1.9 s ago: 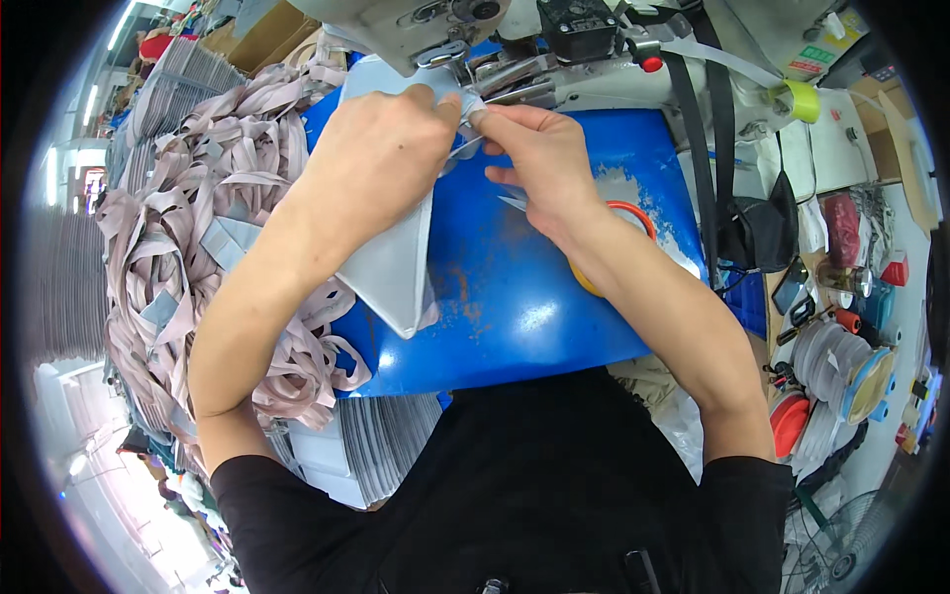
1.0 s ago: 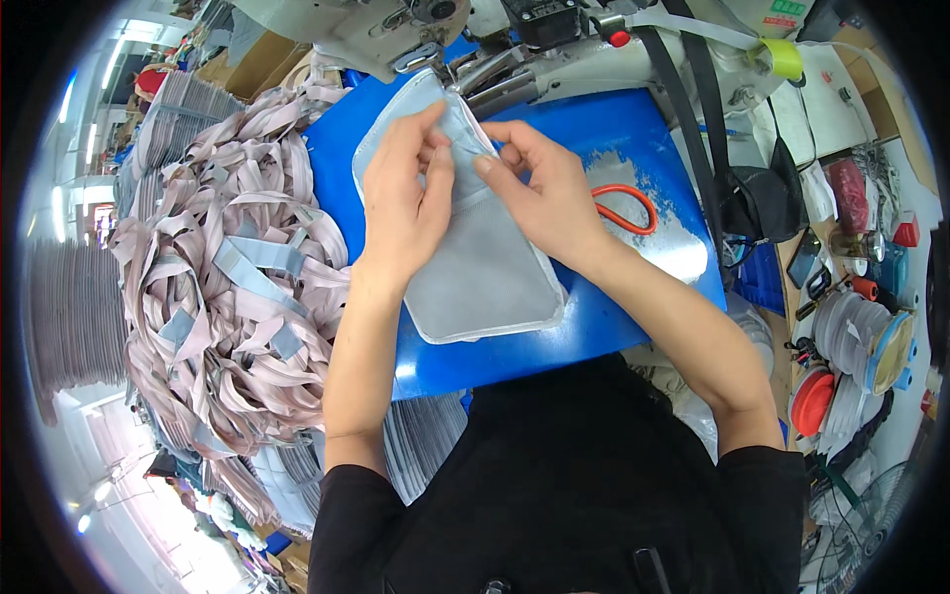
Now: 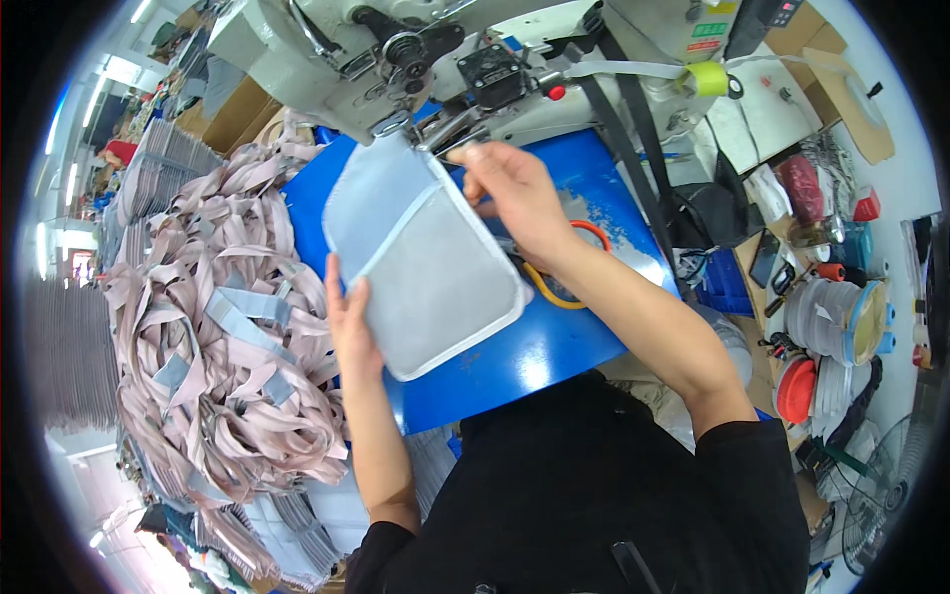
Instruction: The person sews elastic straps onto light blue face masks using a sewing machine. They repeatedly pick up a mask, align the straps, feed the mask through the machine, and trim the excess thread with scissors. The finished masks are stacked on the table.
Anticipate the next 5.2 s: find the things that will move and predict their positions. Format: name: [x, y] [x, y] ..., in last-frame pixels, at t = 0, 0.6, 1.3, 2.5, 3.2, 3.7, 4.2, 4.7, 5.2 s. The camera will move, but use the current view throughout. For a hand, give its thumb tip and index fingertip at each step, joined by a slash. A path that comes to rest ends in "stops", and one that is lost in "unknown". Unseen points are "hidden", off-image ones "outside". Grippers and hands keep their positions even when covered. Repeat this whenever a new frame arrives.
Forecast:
pink and grey fabric pouch with mesh pocket: [420, 252] [398, 259] [366, 211] [341, 243] [351, 248] [443, 276] [454, 353] [469, 350] [451, 370]
light blue fabric panel: hidden hidden hidden hidden hidden hidden hidden [336, 509] [403, 509]
scissors with red and yellow handles: [546, 255] [546, 255] [546, 255] [546, 255] [506, 246] [537, 241] [567, 237] stops
left hand: [367, 283]/[341, 257] [326, 288]/[297, 253] [291, 206]/[274, 183] [324, 287]/[306, 274] [319, 289]/[314, 275] [408, 398]/[416, 359] [489, 443]/[484, 415] [366, 505]/[348, 490] [428, 584]/[421, 551]
right hand: [475, 147]/[454, 161] [477, 178]/[473, 185] [457, 189]/[438, 175] unknown

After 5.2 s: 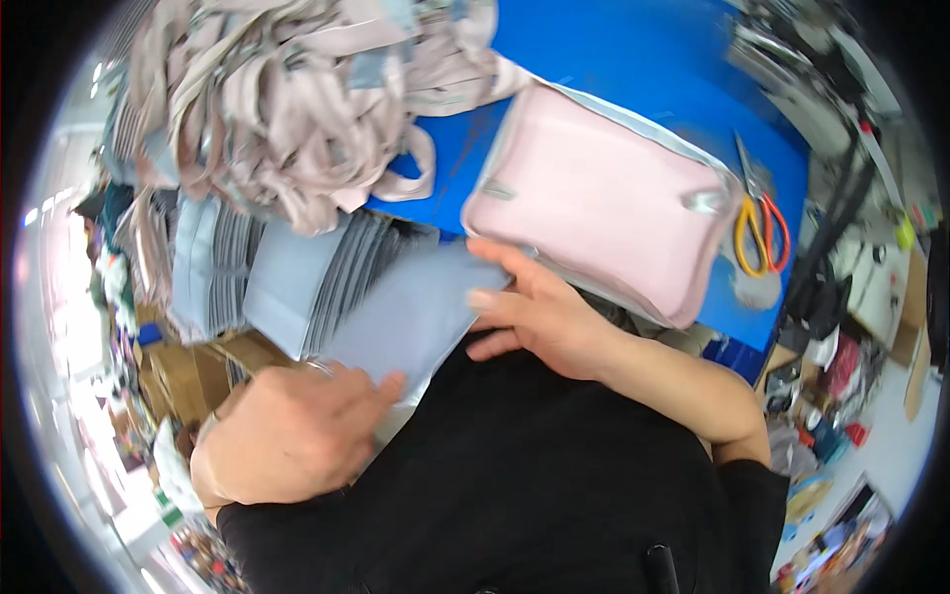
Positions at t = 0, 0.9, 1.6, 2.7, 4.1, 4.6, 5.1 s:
pink and grey fabric pouch with mesh pocket: [601, 203] [601, 203] [612, 97] [644, 158] hidden hidden hidden
light blue fabric panel: [408, 315] [592, 227] [585, 204] [620, 229] [648, 73] [650, 58] [659, 56]
left hand: [367, 439]/[397, 388] [572, 85]/[551, 104] [568, 75]/[559, 71] [558, 123]/[554, 112] outside outside outside
right hand: [477, 298]/[467, 252] [653, 174]/[650, 197] [646, 137]/[651, 137] [701, 225]/[731, 235] [736, 85]/[718, 88] [737, 64]/[714, 65] [750, 81]/[729, 79]

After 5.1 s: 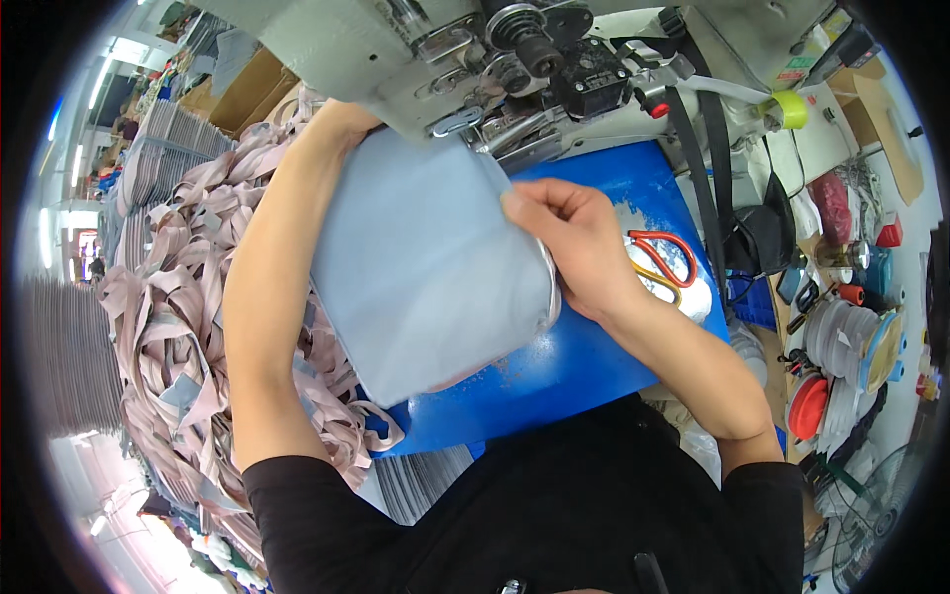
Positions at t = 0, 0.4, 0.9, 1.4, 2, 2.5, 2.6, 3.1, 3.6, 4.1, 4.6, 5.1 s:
pink and grey fabric pouch with mesh pocket: hidden [483, 299] [443, 298] [492, 261] [490, 239] [450, 205] [443, 208] [453, 232] [443, 227] [413, 215] [415, 256] [450, 275]
light blue fabric panel: [430, 264] [430, 227] [411, 207] [422, 191] [375, 185] [383, 179] [363, 178] [367, 174] [386, 179] [364, 171] [410, 168] [424, 165]
left hand: [411, 147]/[414, 96] [440, 239]/[430, 155] [383, 265]/[377, 195] [466, 263]/[485, 227] [478, 213]/[490, 192] [456, 222]/[432, 177] [457, 215]/[444, 187] [388, 135]/[409, 126] [433, 253]/[421, 237] [478, 278]/[493, 252] [337, 208]/[425, 166] [370, 223]/[440, 172]
right hand: [506, 202]/[497, 204] [486, 170]/[480, 171] [494, 229]/[509, 178] [513, 243]/[510, 221] [488, 195]/[474, 192] [468, 163]/[467, 167] [469, 164]/[469, 169] [478, 161]/[477, 174] [467, 158]/[472, 169] [465, 195]/[468, 190] [473, 196]/[465, 179] [479, 186]/[468, 167]

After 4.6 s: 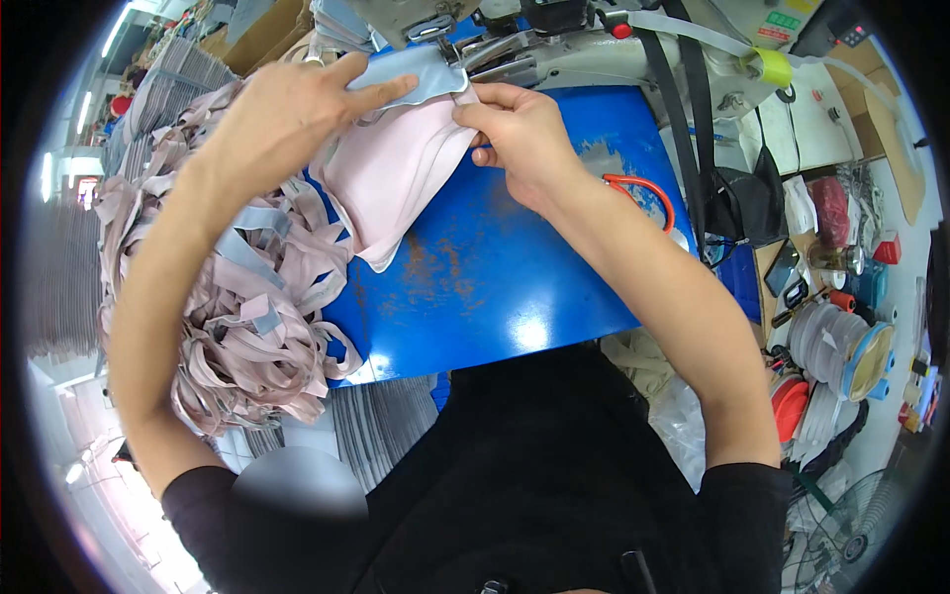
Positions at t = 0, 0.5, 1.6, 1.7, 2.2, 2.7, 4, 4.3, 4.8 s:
pink and grey fabric pouch with mesh pocket: [393, 163] [422, 179] [498, 194] [501, 214] [466, 139] [443, 141] [414, 202] [498, 246] [442, 198]
light blue fabric panel: [398, 77] [409, 72] [393, 149] [393, 150] [369, 107] [372, 113] [381, 59] [374, 156] [442, 198]
left hand: [327, 108]/[412, 75] [353, 118]/[424, 80] [463, 202]/[481, 183] [469, 198]/[489, 183] [445, 129]/[464, 106] [424, 172]/[432, 123] [384, 122]/[430, 78] [465, 132]/[464, 102] [532, 286]/[545, 239]
right hand: [455, 111]/[451, 99] [461, 101]/[455, 88] [505, 189]/[496, 171] [503, 180]/[489, 169] [464, 100]/[455, 101] [453, 95]/[458, 94] [463, 100]/[456, 90] [477, 119]/[471, 103] [545, 264]/[534, 236]

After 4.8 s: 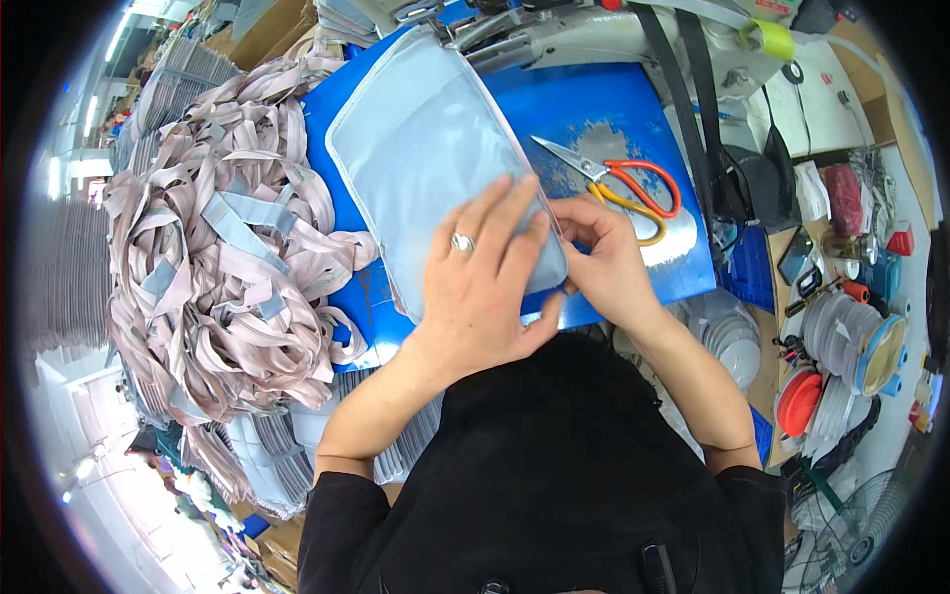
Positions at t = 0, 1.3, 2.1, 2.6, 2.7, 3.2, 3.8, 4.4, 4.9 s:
pink and grey fabric pouch with mesh pocket: [438, 178] [431, 120] [396, 136] [388, 239] [436, 232] [481, 196] [491, 172] [441, 109] [412, 125]
light blue fabric panel: [438, 178] [397, 67] [354, 66] [298, 117] [311, 131] [350, 133] [372, 140] [323, 103] [353, 85]
left hand: [530, 264]/[540, 215] [394, 104]/[425, 48] [340, 110]/[406, 77] [395, 124]/[418, 81] [419, 130]/[432, 85] [455, 101]/[454, 75] [461, 172]/[485, 139] [434, 91]/[453, 58] [378, 127]/[431, 74]
right hand: [546, 244]/[534, 215] [452, 78]/[450, 77] [455, 93]/[452, 84] [452, 77]/[450, 72] [462, 79]/[460, 73] [467, 107]/[465, 83] [498, 152]/[481, 138] [453, 78]/[448, 76] [446, 102]/[452, 80]

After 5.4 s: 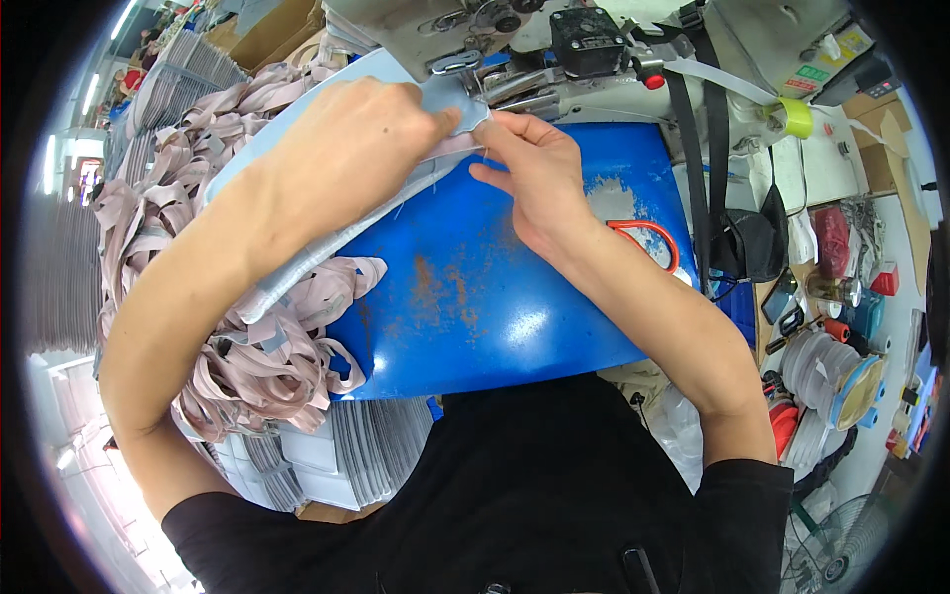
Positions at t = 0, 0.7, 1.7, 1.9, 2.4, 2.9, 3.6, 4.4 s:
pink and grey fabric pouch with mesh pocket: [438, 160] [357, 229] [440, 241] [426, 228] [406, 215] [409, 218] [381, 153] [383, 140]
light blue fabric panel: [341, 104] [350, 224] [440, 241] [426, 228] [406, 215] [409, 218] [378, 146] [376, 133]
left hand: [412, 139]/[454, 109] [463, 152]/[459, 139] [348, 263]/[340, 236] [329, 241]/[325, 212] [305, 215]/[310, 186] [327, 249]/[317, 213] [310, 163]/[301, 134] [353, 208]/[317, 168]
right hand: [475, 126]/[478, 119] [479, 126]/[480, 123] [511, 175]/[486, 162] [504, 144]/[474, 135] [653, 79]/[609, 86] [494, 188]/[487, 164] [510, 135]/[490, 126] unknown

